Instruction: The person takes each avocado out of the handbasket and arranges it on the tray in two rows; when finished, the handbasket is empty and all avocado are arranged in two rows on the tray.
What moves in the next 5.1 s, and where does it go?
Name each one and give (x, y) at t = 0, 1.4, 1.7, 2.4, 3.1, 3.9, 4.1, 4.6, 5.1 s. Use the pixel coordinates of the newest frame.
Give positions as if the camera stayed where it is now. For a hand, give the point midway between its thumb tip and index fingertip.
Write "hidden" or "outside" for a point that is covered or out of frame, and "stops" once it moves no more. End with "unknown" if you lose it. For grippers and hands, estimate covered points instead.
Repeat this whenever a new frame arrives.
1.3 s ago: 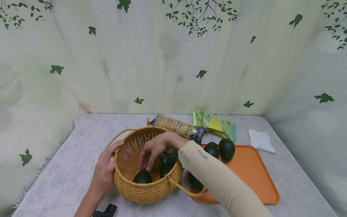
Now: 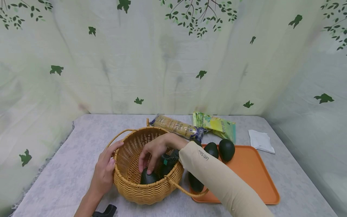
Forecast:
dark green avocado: (149, 177) (144, 168) (145, 165) (154, 156) (170, 155) (197, 157) (205, 158) (217, 164) (224, 167)
right hand: (140, 172) (136, 158) (139, 154) (152, 144) (171, 143) (199, 146) (206, 148) (219, 154) (224, 157)

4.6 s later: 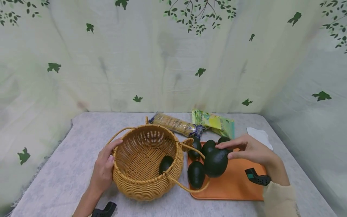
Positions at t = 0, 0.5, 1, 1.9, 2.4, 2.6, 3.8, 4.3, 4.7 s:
dark green avocado: (216, 162) (222, 165) (219, 173) (215, 179) stops
right hand: (217, 152) (223, 155) (216, 163) (211, 168) (214, 165) (215, 165) (210, 145) (186, 134) (165, 136)

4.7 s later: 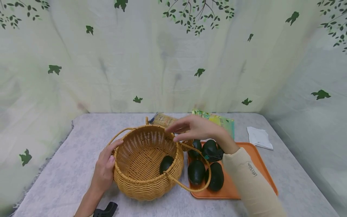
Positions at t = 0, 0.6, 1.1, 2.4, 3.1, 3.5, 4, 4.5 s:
dark green avocado: (167, 165) (167, 165) (167, 165) (167, 165) (159, 173) (156, 175) (152, 175) (152, 175)
right hand: (165, 136) (151, 146) (144, 153) (145, 164) (145, 165) (146, 167) (144, 170) (143, 172)

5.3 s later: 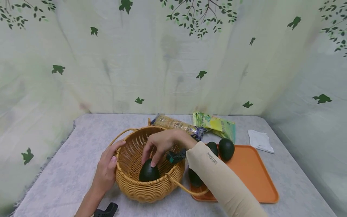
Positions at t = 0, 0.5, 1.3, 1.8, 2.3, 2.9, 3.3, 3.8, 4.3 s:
dark green avocado: (149, 172) (151, 168) (165, 172) (165, 172) (165, 172) (165, 172) (164, 175) (161, 176) (157, 177)
right hand: (143, 164) (146, 158) (151, 152) (148, 156) (140, 159) (147, 169) (150, 173) stops

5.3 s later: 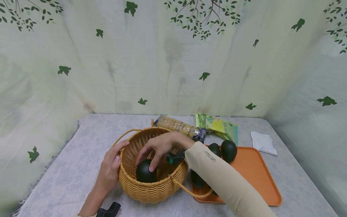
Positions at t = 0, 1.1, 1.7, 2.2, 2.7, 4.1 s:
dark green avocado: (146, 172) (154, 161) (164, 159) (174, 158) (186, 157) (225, 163)
right hand: (139, 167) (149, 152) (159, 150) (171, 148) (183, 149) (224, 155)

